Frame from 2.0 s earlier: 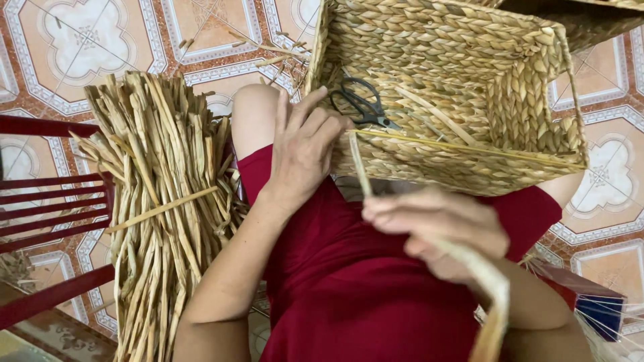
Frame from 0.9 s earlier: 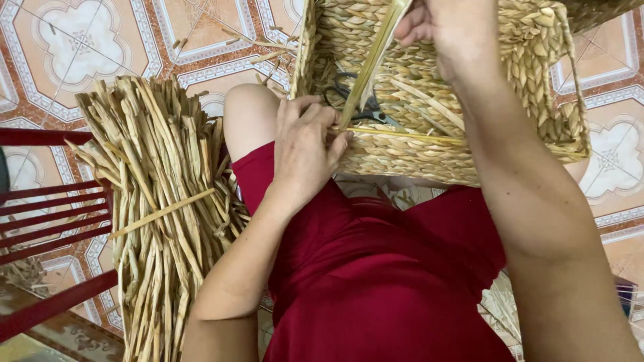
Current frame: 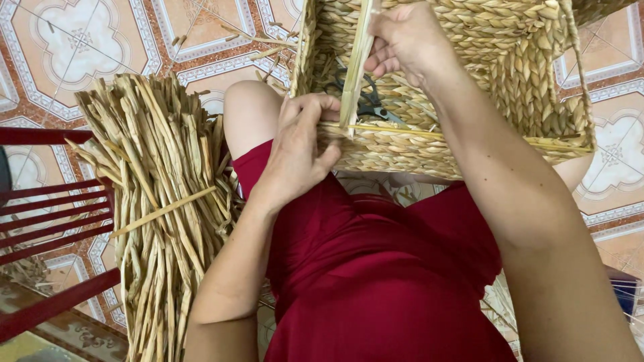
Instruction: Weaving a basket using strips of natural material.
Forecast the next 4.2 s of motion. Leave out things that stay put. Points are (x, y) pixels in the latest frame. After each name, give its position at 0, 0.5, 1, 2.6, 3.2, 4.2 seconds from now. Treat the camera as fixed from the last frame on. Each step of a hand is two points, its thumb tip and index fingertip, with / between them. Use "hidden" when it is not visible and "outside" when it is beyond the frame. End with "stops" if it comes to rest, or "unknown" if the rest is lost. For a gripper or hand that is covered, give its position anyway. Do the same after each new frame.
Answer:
flat pale weaving strip: (368, 10) (366, 68) (386, 262) hidden (405, 14) (370, 66)
left hand: (335, 143)/(333, 108) (343, 115)/(338, 117) (344, 118)/(334, 119) (364, 132)/(358, 118) (356, 135)/(347, 117) (345, 114)/(341, 118)
right hand: (370, 18)/(364, 33) (363, 144)/(362, 122) (387, 225)/(371, 204) unknown

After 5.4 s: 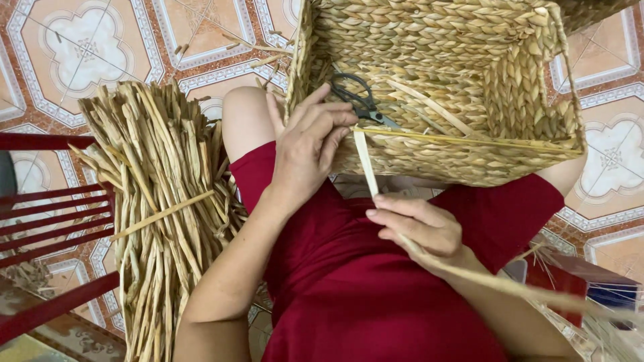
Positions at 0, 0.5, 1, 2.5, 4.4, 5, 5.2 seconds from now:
flat pale weaving strip: (463, 273) (459, 51) hidden (358, 84) (417, 24) (401, 31) (395, 37)
left hand: (349, 134)/(350, 125) (341, 140)/(351, 130) (356, 141)/(344, 129) (354, 125)/(345, 127) (363, 139)/(357, 123) stops
right hand: (379, 229)/(377, 210) (417, 71)/(407, 70) unknown

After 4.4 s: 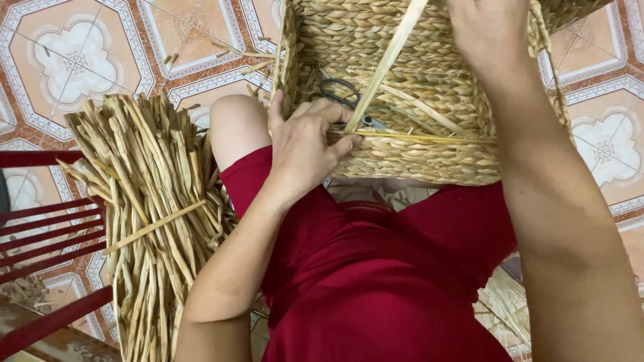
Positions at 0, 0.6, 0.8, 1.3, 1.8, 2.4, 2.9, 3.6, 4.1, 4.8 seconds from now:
flat pale weaving strip: (410, 22) (393, 29) (387, 35) (371, 61) (366, 98) (361, 226) (484, 247) (405, 32) (389, 43) (372, 54)
left hand: (357, 139)/(350, 123) (354, 140)/(347, 124) (354, 139)/(345, 125) (348, 146)/(341, 123) (340, 124)/(336, 132) (343, 123)/(337, 130) (348, 140)/(347, 133) (361, 133)/(351, 132) (361, 141)/(351, 130) (352, 142)/(345, 121)
right hand: outside/(447, 18) (396, 9)/(384, 28) (389, 16)/(378, 33) (372, 48)/(368, 66) (375, 149)/(367, 133) (365, 179)/(348, 165) (434, 220)/(424, 208) outside/(421, 4) unknown

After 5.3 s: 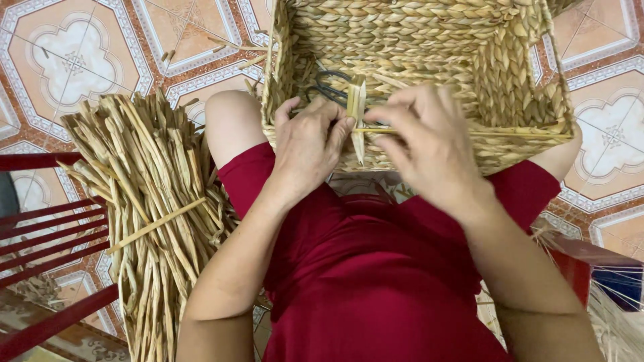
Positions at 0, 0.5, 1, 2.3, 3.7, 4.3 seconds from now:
flat pale weaving strip: (357, 106) (356, 193) (476, 208) (408, 23) (371, 103) (429, 193)
left hand: (349, 119)/(343, 124) (350, 120)/(342, 124) (348, 124)/(342, 119) (365, 134)/(354, 125) (355, 120)/(345, 125) (352, 113)/(342, 125)
right hand: (378, 127)/(379, 103) (392, 207)/(384, 184) (429, 196)/(426, 190) outside/(419, 5) (370, 150)/(370, 143) (387, 159)/(381, 154)

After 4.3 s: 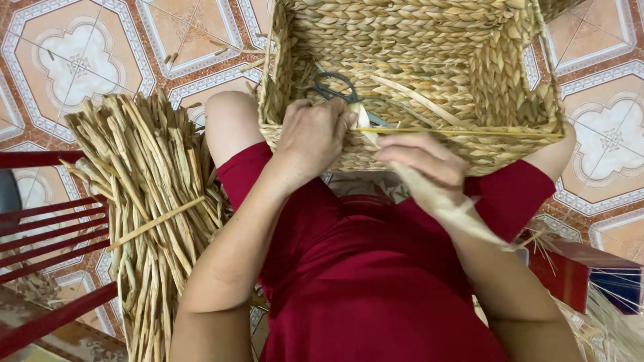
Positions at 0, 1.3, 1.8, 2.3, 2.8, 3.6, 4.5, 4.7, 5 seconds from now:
flat pale weaving strip: (428, 191) (368, 29) (385, 35) (369, 53) (360, 68) (369, 88) (467, 191) (467, 205) (457, 74)
left hand: (352, 113)/(342, 126) (364, 136)/(350, 122) (357, 138)/(350, 126) (355, 136)/(347, 117) (355, 125)/(349, 121) (361, 122)/(352, 128) (361, 125)/(354, 122) (362, 137)/(367, 128) (354, 134)/(364, 125)
right hand: (386, 158)/(380, 153) outside/(386, 11) (393, 9)/(384, 19) (374, 39)/(369, 56) (366, 65)/(364, 80) (380, 162)/(380, 150) (419, 174)/(415, 167) (425, 186)/(422, 178) (426, 81)/(431, 68)

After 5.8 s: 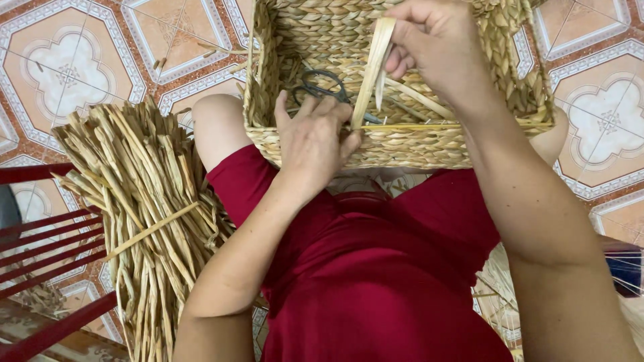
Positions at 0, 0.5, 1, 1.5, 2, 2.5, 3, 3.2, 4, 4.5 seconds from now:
flat pale weaving strip: (380, 42) (373, 63) (369, 93) (395, 181) (452, 177) (422, 61) (389, 36) (384, 48) (386, 63) (374, 106)
left hand: (355, 137)/(349, 122) (353, 138)/(344, 115) (361, 118)/(351, 120) (363, 120)/(349, 122) (359, 133)/(362, 122) (364, 128)/(361, 123) (363, 108)/(355, 113) (361, 109)/(354, 116) (366, 136)/(360, 114) (360, 127)/(355, 122)
right hand: (386, 22)/(375, 28) (365, 47)/(363, 56) (381, 133)/(378, 116) (405, 174)/(396, 161) (432, 175)/(426, 173) (391, 77)/(401, 58) (404, 15)/(409, 31) (398, 35)/(391, 29) (387, 48)/(379, 45) (385, 108)/(374, 92)

